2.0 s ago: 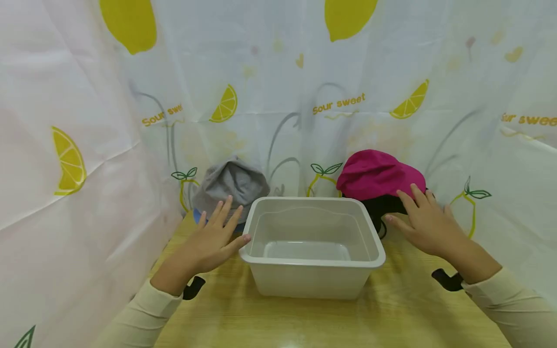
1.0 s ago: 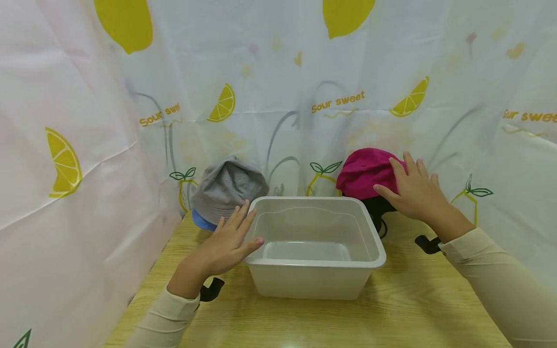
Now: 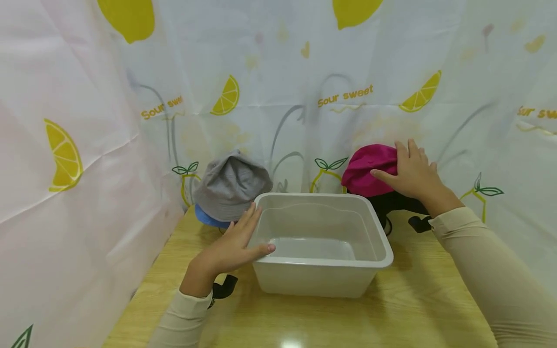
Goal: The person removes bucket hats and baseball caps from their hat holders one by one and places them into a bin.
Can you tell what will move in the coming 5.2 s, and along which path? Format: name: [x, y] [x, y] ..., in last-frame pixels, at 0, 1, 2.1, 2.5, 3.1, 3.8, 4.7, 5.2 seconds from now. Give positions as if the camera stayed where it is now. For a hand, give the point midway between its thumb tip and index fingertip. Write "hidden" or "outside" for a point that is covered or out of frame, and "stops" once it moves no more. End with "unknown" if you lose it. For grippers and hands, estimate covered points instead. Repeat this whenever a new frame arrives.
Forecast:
magenta baseball cap: [372, 169] [376, 170] [373, 172] [373, 172] [372, 165] [377, 150] [374, 150] [366, 157]
right hand: [381, 155] [376, 158] [367, 164] [372, 164] [376, 156] [387, 134] [390, 134] [384, 140]

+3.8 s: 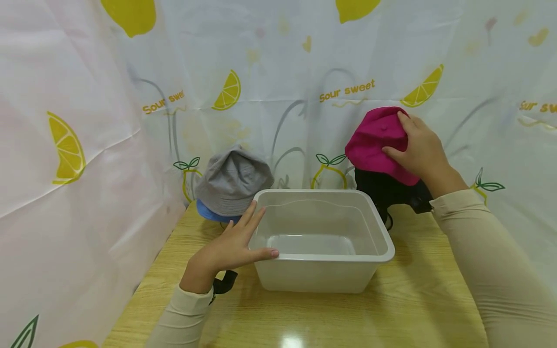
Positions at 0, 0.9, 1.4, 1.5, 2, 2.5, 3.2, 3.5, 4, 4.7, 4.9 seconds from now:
magenta baseball cap: [379, 144] [378, 143] [372, 149] [369, 152] [352, 159] [336, 169] [321, 184] [319, 192] [315, 203] [313, 216] [311, 220]
right hand: [389, 129] [391, 129] [386, 135] [383, 137] [362, 146] [342, 156] [325, 171] [319, 180] [310, 190] [306, 202] [305, 207]

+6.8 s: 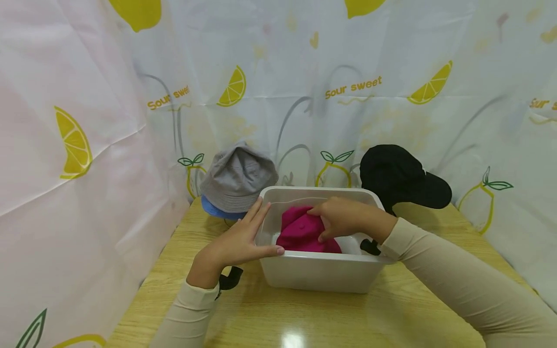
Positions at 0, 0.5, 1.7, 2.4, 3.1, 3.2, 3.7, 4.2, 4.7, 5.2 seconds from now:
right hand: [308, 230] [310, 234] [311, 232] [304, 228] [310, 209] [314, 204] [325, 183] [339, 170] [355, 166] [365, 161]

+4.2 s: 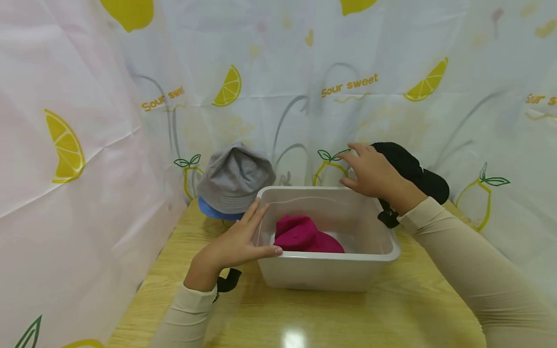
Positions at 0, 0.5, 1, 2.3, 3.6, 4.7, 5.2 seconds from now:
black baseball cap: [407, 170] [407, 170] [407, 170] [389, 172] [392, 168] [392, 156] [393, 155]
right hand: [336, 169] [352, 165] [362, 160] [372, 157] [398, 137] [402, 119] [403, 114]

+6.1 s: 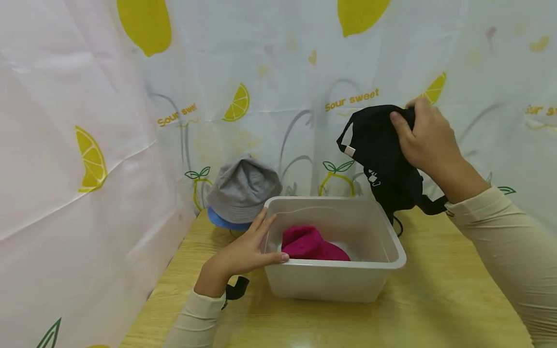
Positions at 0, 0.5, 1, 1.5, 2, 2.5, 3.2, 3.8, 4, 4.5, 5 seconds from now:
black baseball cap: [381, 149] [371, 155] [358, 165] [346, 176] [339, 186] [335, 202] [330, 214] [327, 227] [326, 231] [324, 233] [319, 236]
right hand: [399, 111] [384, 119] [367, 131] [352, 144] [342, 152] [333, 172] [326, 189] [319, 201] [316, 207] [314, 209] [306, 215]

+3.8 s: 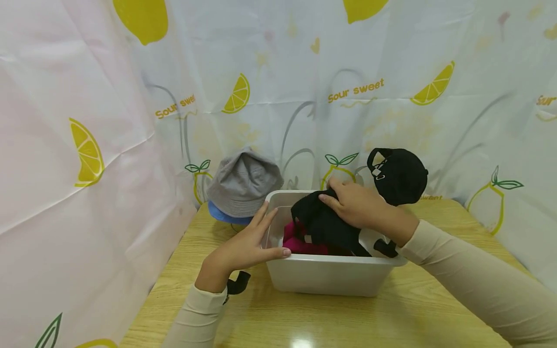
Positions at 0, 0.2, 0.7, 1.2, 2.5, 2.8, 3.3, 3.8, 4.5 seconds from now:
black baseball cap: [330, 222] [329, 227] [327, 229] [322, 231] [317, 237] [314, 239] stops
right hand: [321, 196] [318, 202] [316, 204] [308, 211] [302, 233] [301, 237] stops

